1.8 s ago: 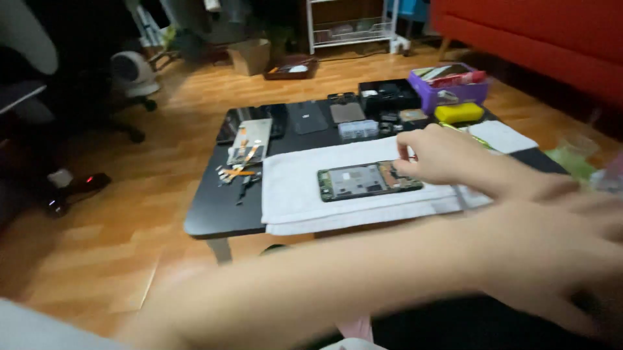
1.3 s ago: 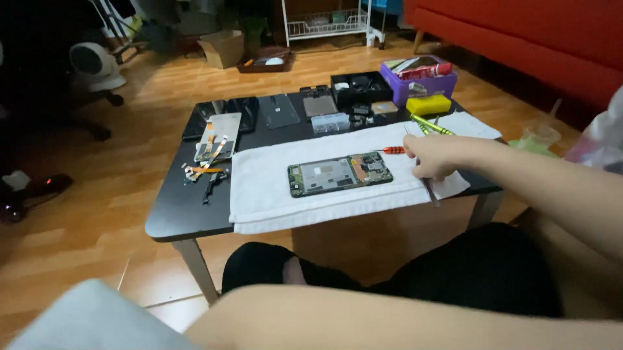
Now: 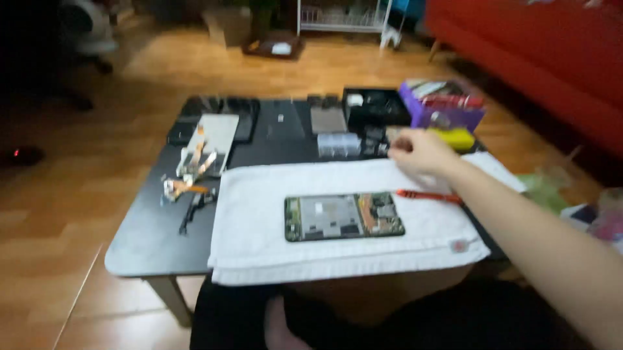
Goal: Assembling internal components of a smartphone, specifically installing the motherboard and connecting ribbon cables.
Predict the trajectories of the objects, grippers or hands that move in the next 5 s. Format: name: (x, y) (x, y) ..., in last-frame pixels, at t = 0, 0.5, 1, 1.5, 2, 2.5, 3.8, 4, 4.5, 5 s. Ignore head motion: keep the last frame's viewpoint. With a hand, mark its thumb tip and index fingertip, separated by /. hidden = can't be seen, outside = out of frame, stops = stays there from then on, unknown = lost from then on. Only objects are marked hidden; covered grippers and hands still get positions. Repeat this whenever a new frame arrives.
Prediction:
black phone speaker module: (191, 213) (191, 213) (191, 213) (191, 213) hidden hidden (276, 240) (309, 229) (307, 236) (330, 236)
left hand: (277, 300)/(271, 292) (266, 234)/(263, 216) (308, 284)/(296, 267) (287, 282)/(277, 262) (223, 261)/(225, 252) (204, 259)/(202, 240) (263, 247)/(261, 223) (293, 240)/(282, 216) (293, 270)/(292, 243) (295, 262)/(299, 250)
right hand: (393, 158)/(394, 158) (342, 142)/(339, 141) (313, 213)/(309, 215) (268, 249)/(262, 248) (240, 257)/(232, 248) (258, 237)/(249, 237) (292, 238)/(283, 227) (322, 229)/(315, 218) (314, 228)/(306, 222) (335, 223)/(326, 219)

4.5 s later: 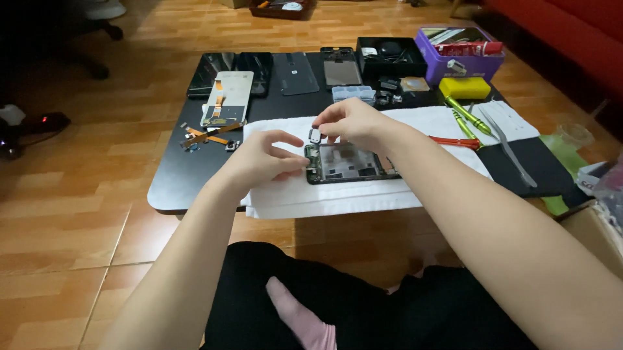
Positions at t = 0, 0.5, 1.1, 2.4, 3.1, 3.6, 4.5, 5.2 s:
metal tweezers: (507, 148) (507, 148) (507, 148) (507, 148) (507, 148) (507, 148) (507, 148) (426, 116)
black phone speaker module: (315, 139) (339, 138) (328, 121) (304, 123) stops
left hand: (302, 166)/(300, 144) (305, 163)/(308, 153) (311, 170)/(307, 154) (310, 174)/(306, 160) (313, 172)/(298, 149) (313, 171)/(306, 149) (314, 171)/(314, 154) (295, 148)/(297, 136)
right hand: (322, 130)/(314, 125) (343, 124)/(334, 122) (344, 110)/(340, 107) (310, 168)/(309, 147) (312, 172)/(309, 151) (394, 134)/(394, 118) (512, 117)/(501, 111) (385, 99)/(378, 95)

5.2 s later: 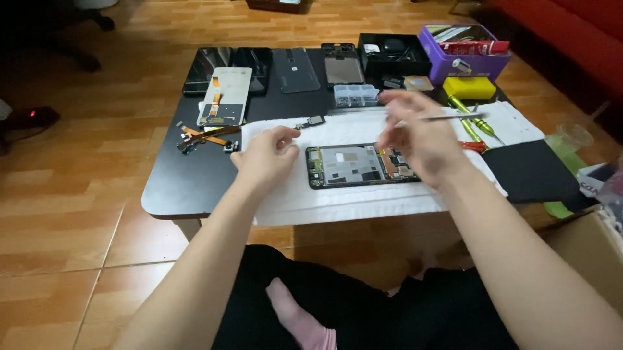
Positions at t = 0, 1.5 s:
metal tweezers: (438, 118) (383, 146)
left hand: (297, 148)/(299, 135) (296, 152)/(306, 150)
right hand: (395, 99)/(387, 94) (354, 154)/(357, 150)

